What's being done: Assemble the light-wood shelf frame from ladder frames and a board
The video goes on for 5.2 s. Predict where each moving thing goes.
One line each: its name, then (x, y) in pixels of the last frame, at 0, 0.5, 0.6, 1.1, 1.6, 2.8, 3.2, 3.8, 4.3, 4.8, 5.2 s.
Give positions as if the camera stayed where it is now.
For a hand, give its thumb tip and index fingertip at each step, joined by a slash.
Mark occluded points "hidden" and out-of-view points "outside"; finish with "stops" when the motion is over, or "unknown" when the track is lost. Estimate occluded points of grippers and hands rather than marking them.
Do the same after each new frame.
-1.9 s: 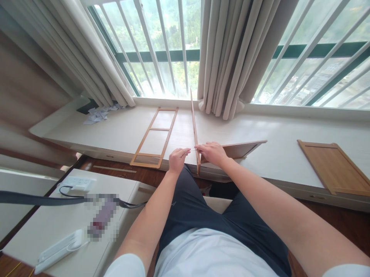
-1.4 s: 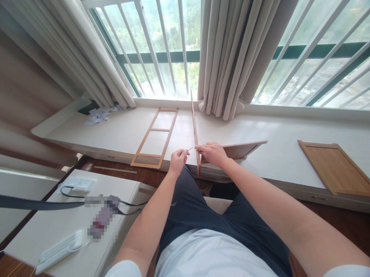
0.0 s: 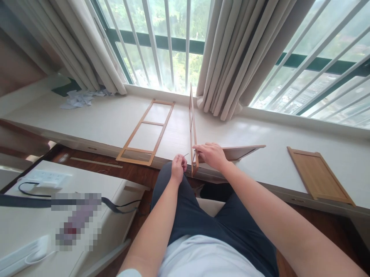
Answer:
left hand: (183, 156)/(183, 163) (183, 151)/(184, 155) (183, 149)/(186, 153) (183, 151)/(187, 156) (185, 153)/(188, 159) (185, 152)/(186, 158) (185, 152)/(189, 154) (184, 152)/(188, 151) (185, 152)/(184, 161) (186, 151)/(184, 159) (187, 149)/(183, 157)

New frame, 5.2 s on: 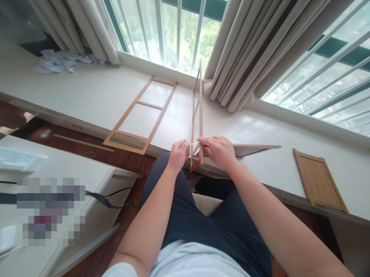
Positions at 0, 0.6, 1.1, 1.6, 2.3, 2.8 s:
left hand: (191, 141)/(185, 151) (191, 141)/(188, 152) (190, 144)/(193, 145) stops

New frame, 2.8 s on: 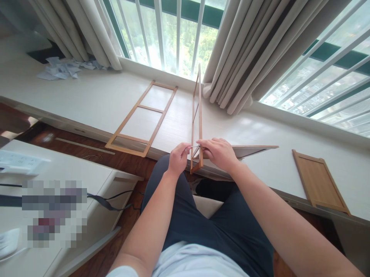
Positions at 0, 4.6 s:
small metal hex key: (194, 147) (185, 148)
right hand: (204, 149)/(197, 143) (194, 144)/(181, 145)

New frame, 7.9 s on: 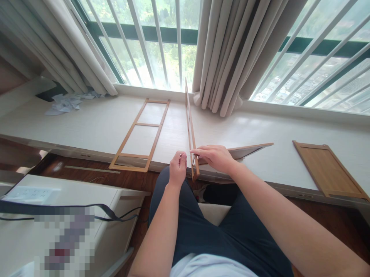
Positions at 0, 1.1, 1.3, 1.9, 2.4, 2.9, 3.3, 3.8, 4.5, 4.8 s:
left hand: (185, 154)/(187, 160) (186, 156)/(187, 153) (182, 156)/(185, 154) (182, 156)/(186, 165) (183, 155)/(186, 165) (183, 156)/(186, 164) (184, 154)/(186, 162) (184, 156)/(188, 156) (182, 157)/(188, 152) (181, 156)/(186, 153)

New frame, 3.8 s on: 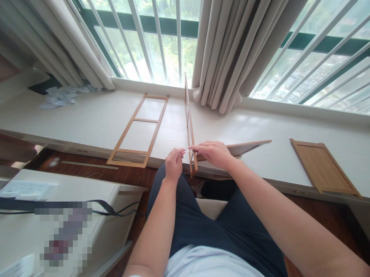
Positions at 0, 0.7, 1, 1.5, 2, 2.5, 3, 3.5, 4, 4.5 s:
left hand: (183, 152)/(187, 152) (180, 153)/(187, 148) (179, 152)/(184, 149) (183, 153)/(185, 162) (183, 151)/(184, 161) (183, 149)/(184, 160) (184, 149)/(185, 158) (183, 152)/(188, 150) (183, 153)/(187, 148) (183, 153)/(186, 152)

